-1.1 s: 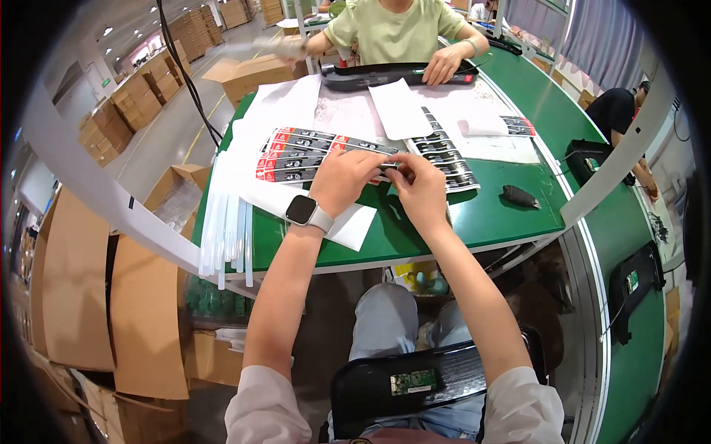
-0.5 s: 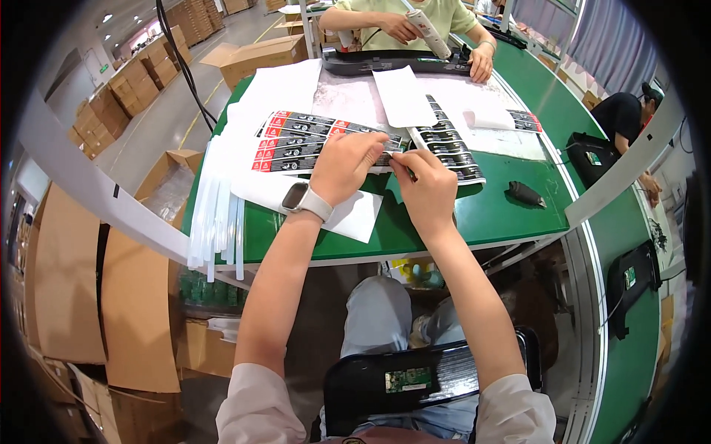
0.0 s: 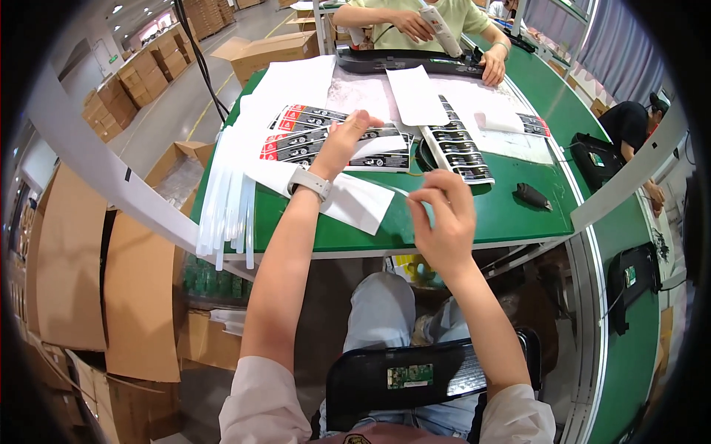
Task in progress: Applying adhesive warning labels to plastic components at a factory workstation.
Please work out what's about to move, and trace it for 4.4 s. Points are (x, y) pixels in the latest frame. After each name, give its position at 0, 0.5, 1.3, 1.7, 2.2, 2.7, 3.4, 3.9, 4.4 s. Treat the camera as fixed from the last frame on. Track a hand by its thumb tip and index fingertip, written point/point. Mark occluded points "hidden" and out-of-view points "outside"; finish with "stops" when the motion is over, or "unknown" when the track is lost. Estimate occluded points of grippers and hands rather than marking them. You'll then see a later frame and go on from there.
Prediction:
red and black warning label: (394, 190) (443, 308) (430, 372) (388, 407) (370, 408) (362, 408) stops
black plastic housing with circuit board: (431, 376) (432, 374) (424, 379) (427, 391) (411, 393) (407, 395) stops
left hand: (362, 109)/(385, 124) (393, 275)/(394, 266) (360, 378)/(347, 371) (331, 389)/(336, 385) (338, 411)/(330, 410) (330, 405)/(318, 413) (328, 407)/(316, 413) (327, 408)/(311, 415) (329, 406)/(302, 408)
right hand: (418, 203)/(423, 200) (465, 360)/(465, 332) (457, 395)/(463, 380) (434, 406)/(435, 398) (411, 405)/(417, 402) (401, 403)/(410, 403) (399, 405)/(407, 407) stops

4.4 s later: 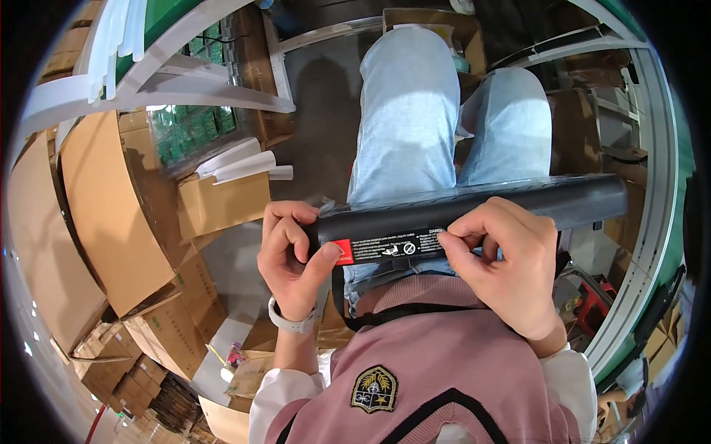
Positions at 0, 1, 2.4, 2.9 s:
red and black warning label: (389, 246) (358, 214) hidden hidden
black plastic housing with circuit board: (461, 218) (463, 182) hidden hidden
left hand: (341, 247)/(300, 258) (305, 227)/(295, 177) unknown
right hand: (452, 233)/(469, 239) (557, 205)/(557, 180) (616, 339)/(616, 342) (628, 347)/(630, 343)

